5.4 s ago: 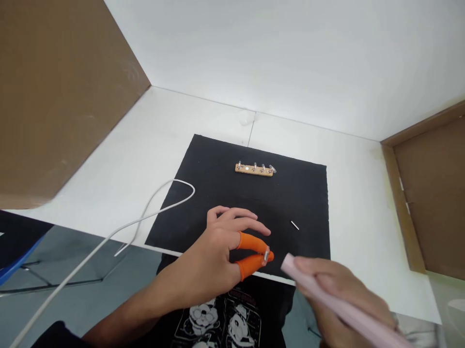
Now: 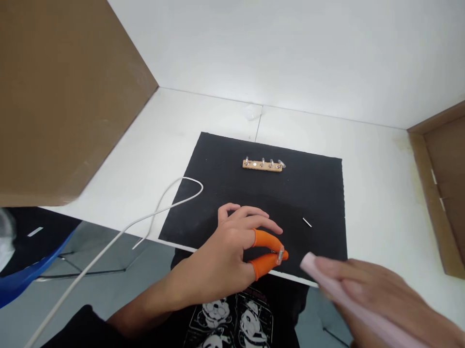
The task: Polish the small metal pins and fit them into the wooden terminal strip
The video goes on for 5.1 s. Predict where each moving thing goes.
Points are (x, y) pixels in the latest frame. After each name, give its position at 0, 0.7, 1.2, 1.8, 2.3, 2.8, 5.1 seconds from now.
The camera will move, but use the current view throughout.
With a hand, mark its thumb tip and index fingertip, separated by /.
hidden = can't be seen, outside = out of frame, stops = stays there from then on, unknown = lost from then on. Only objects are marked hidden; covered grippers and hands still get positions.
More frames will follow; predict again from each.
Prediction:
pink polishing stick: (363, 311) (350, 333) (361, 309) (370, 289) (444, 284) hidden (337, 343)
small metal pin: (280, 255) (278, 256) (287, 252) (298, 238) (306, 241) (286, 252) (275, 246)
left hand: (276, 254)/(283, 260) (274, 255)/(279, 262) (284, 253)/(289, 258) (292, 237)/(303, 241) (300, 240)/(309, 245) (283, 249)/(289, 255) (271, 243)/(278, 248)
right hand: (328, 304)/(338, 293) (331, 321)/(315, 303) unknown

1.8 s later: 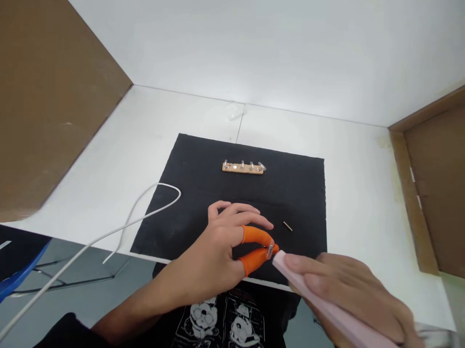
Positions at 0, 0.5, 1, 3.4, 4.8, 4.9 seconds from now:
pink polishing stick: (334, 309) (406, 303) hidden outside (298, 261) (286, 259)
small metal pin: (270, 249) (277, 254) (254, 269) (245, 261) (237, 171) (228, 166)
left hand: (266, 247)/(274, 253) (271, 252)/(279, 259) (251, 265)/(256, 273) (242, 257)/(246, 264) (232, 174)/(235, 176) (232, 167)/(236, 170)
right hand: (329, 285)/(323, 270) (332, 276)/(350, 275) unknown

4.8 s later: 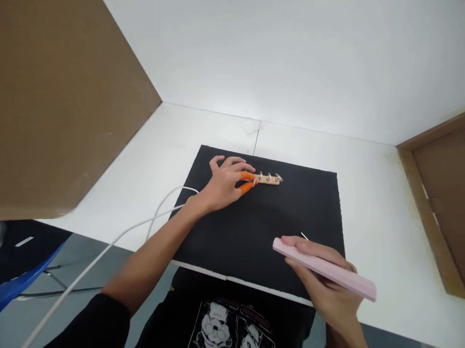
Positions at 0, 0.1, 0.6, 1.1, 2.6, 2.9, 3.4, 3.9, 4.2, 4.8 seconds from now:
pink polishing stick: (323, 268) (310, 267) (305, 265) (302, 273) (292, 271) (290, 271) (286, 272) (284, 270) (282, 270) (290, 280)
small metal pin: (256, 181) (246, 176) (252, 175) (252, 176) hidden hidden hidden hidden hidden (253, 176)
small metal pin: (261, 175) (261, 175) (261, 175) (261, 175) hidden hidden (264, 178) (265, 177) (262, 185) (255, 201)
left hand: (250, 183)/(253, 185) (250, 177)/(253, 180) (255, 179)/(254, 180) (256, 181)/(255, 170) (262, 179)/(262, 170) (262, 178)/(263, 167) stops
right hand: (288, 255)/(293, 246) (282, 257)/(286, 249) (280, 256)/(283, 250) (279, 262)/(280, 255) (273, 263)/(272, 256) (271, 265)/(270, 258) (267, 265)/(266, 258) (265, 266)/(264, 258) (264, 264)/(262, 257) (271, 273)/(269, 264)

